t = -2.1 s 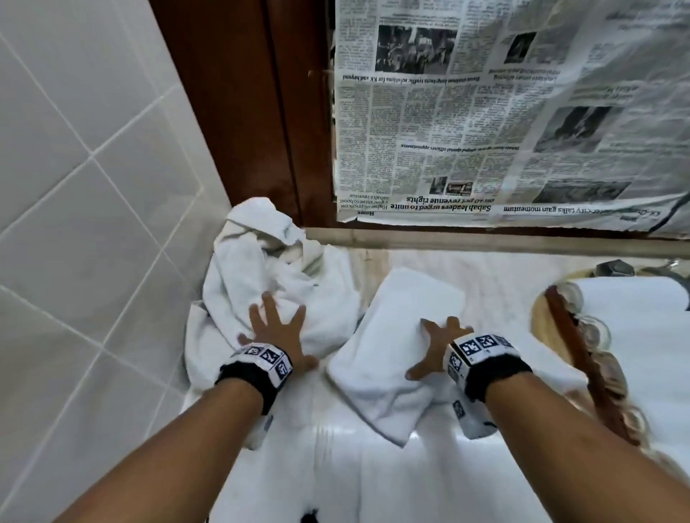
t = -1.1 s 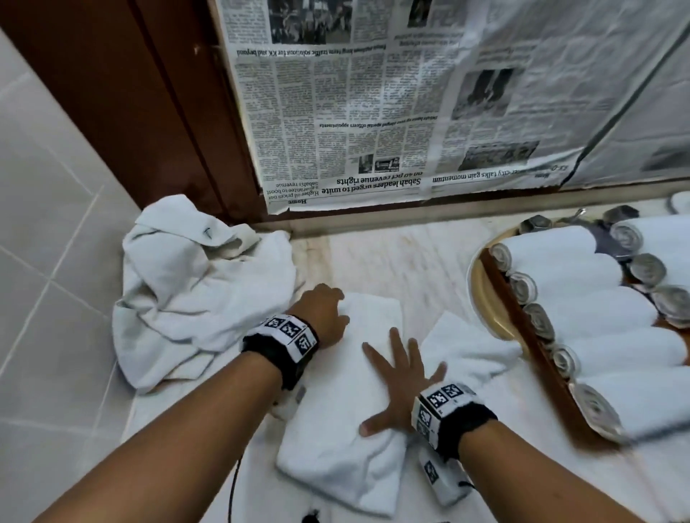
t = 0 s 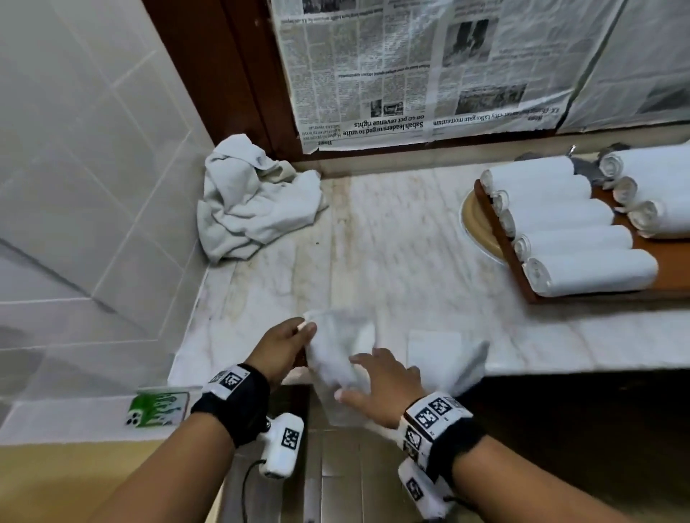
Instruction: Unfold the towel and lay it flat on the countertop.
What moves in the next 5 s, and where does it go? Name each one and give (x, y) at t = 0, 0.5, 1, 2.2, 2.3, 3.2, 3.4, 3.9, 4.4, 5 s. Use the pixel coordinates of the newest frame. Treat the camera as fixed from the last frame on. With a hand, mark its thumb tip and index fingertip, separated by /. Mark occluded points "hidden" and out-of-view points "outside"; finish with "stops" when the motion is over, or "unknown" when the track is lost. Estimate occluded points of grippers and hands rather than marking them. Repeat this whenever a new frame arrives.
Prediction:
white hand towel: (361, 361) (315, 427) (356, 350) (406, 329) (404, 310) (387, 244) (384, 251) (390, 256) (390, 289) (391, 283)
left hand: (314, 329)/(317, 342) (302, 370)/(310, 394) (243, 306)/(249, 323) (295, 253)/(305, 262) (299, 216)/(310, 225) (341, 172)/(334, 171) (369, 197)/(366, 185) (381, 211)/(374, 206) (366, 279)/(349, 255) (374, 358)/(346, 321)
right hand: (331, 397)/(346, 354) (304, 395)/(300, 380) (459, 318)/(451, 317) (491, 234)/(486, 246) (491, 203)/(483, 211) (414, 170)/(428, 160) (380, 197)/(383, 178) (387, 214)/(388, 198) (425, 285)/(425, 252) (455, 339)/(468, 301)

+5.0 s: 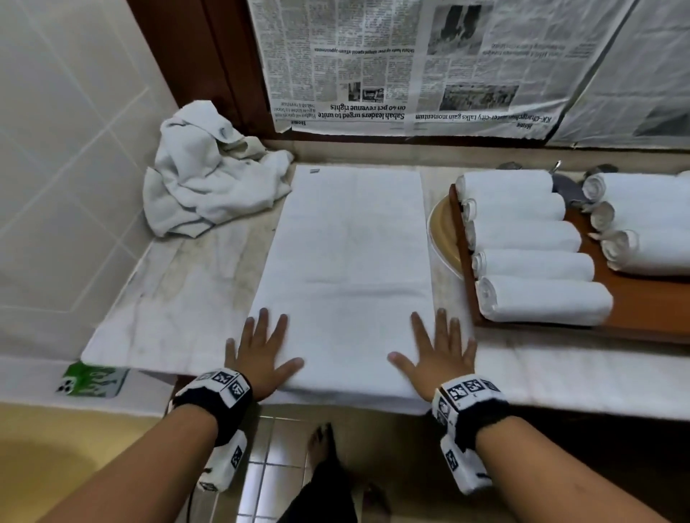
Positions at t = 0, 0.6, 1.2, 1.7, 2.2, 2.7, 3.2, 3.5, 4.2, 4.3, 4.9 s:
left hand: (302, 361)/(283, 317) (305, 363)/(286, 321) (305, 361)/(304, 321) (283, 336)/(273, 300) (289, 339)/(257, 298) (295, 280)/(283, 250) (310, 242)/(297, 213) (327, 244)/(329, 215) (319, 219)/(308, 194) (316, 224)/(304, 202) (286, 288)/(273, 258)
right hand: (390, 352)/(414, 312) (378, 376)/(403, 342) (384, 359)/(418, 322) (399, 348)/(432, 313) (388, 345)/(419, 301) (378, 303)/(416, 264) (377, 256)/(401, 229) (352, 250)/(371, 216) (368, 219)/(388, 196) (365, 235)/(382, 207) (385, 294)/(413, 266)

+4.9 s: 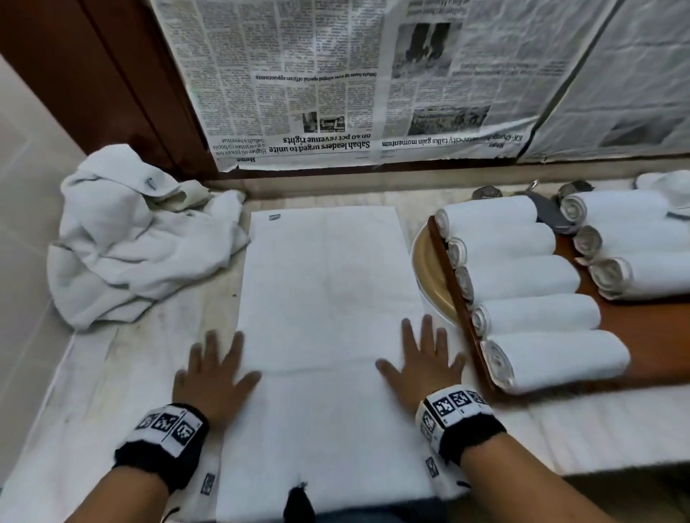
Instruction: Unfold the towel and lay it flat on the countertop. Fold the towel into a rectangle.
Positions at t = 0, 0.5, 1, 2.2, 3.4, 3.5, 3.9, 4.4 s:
white hand towel: (326, 350) (326, 350) (326, 350) (315, 377) (310, 373) (309, 373) (308, 371) (303, 385)
left hand: (261, 375)/(240, 335) (264, 487)/(225, 421) (251, 477)/(221, 432) (242, 443)/(241, 457) (236, 437)/(227, 446) (235, 437)/(227, 446) (234, 435)/(223, 445) (207, 489)/(207, 515)
right hand: (381, 365)/(406, 322) (419, 430)/(444, 376) (462, 461)/(487, 421) outside/(241, 508) (315, 301)/(318, 284) (299, 291)/(306, 283) (302, 271)/(307, 266) (293, 256)/(303, 250)

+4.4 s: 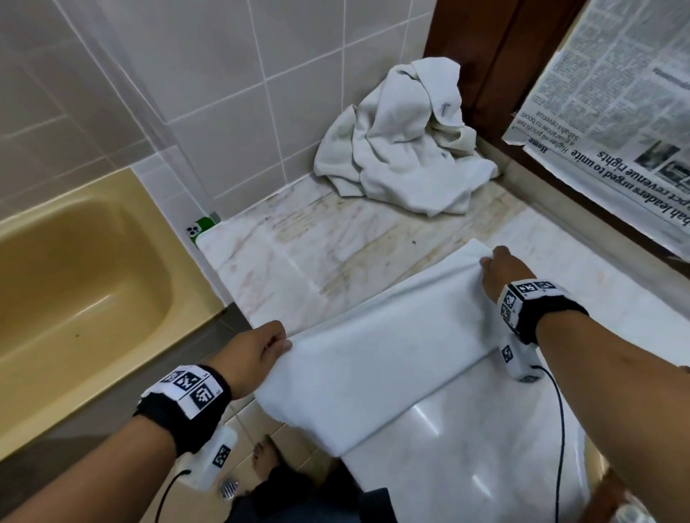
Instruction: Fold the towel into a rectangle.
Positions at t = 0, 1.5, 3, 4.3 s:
white hand towel: (383, 350) (411, 349) (457, 331) (431, 421)
left hand: (288, 339)/(276, 353) (362, 386)/(387, 344) (323, 400)/(381, 349) (454, 364)/(444, 376)
right hand: (487, 258)/(499, 262) (476, 300)/(504, 264) (383, 387)/(433, 358) (519, 457)/(512, 439)

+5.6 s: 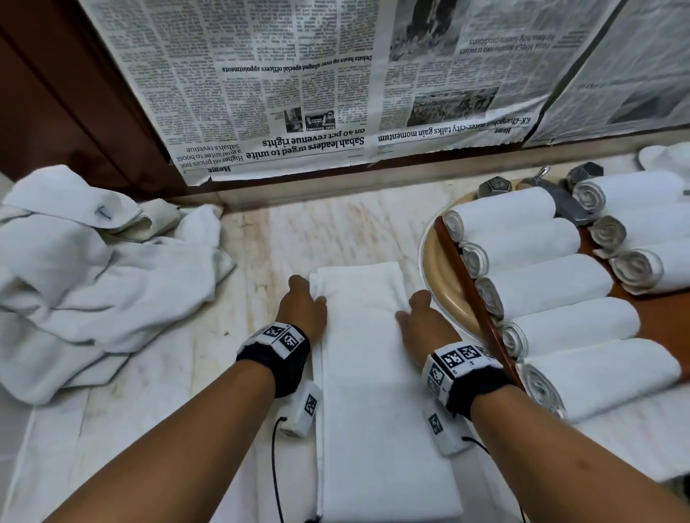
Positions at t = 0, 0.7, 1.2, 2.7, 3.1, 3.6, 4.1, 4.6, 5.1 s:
white hand towel: (372, 388) (371, 390) (375, 393) (405, 453) (401, 439) (402, 453) (399, 455) (399, 449) (400, 459)
left hand: (319, 296)/(304, 282) (347, 372)/(333, 318) (383, 462)/(361, 405) outside outside outside (368, 504)/(342, 506) outside/(377, 519) outside/(372, 507)
right hand: (400, 313)/(415, 299) (388, 359)/(382, 315) (406, 465)/(394, 404) (477, 513)/(474, 504) outside outside (457, 495)/(464, 489) outside/(444, 511) (451, 485)/(439, 478)

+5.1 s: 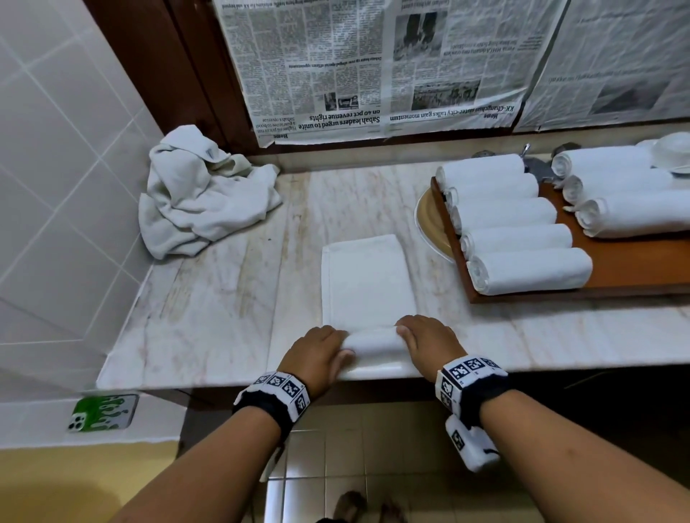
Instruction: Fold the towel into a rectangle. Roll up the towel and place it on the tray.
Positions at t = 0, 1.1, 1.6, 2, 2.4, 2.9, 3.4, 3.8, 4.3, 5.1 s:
white hand towel: (368, 304) (360, 303) (361, 312) (362, 312) (365, 314) (357, 310) (354, 325) (353, 318) (362, 330) (353, 314)
left hand: (352, 350)/(346, 340) (368, 330)/(354, 336) (363, 367)/(345, 345) (366, 333)/(345, 340) (359, 333)/(346, 331) (374, 324)/(350, 331) (360, 378)/(343, 341) (359, 348)/(340, 335) (363, 378)/(344, 340) (334, 291)/(310, 308)
right hand: (402, 326)/(398, 330) (398, 368)/(386, 330) (394, 349)/(380, 325) (399, 388)/(391, 343) (395, 342)/(382, 319) (397, 397)/(386, 342) (384, 343)/(374, 325) (390, 378)/(380, 334) (382, 348)/(380, 322) (363, 343)/(380, 301)

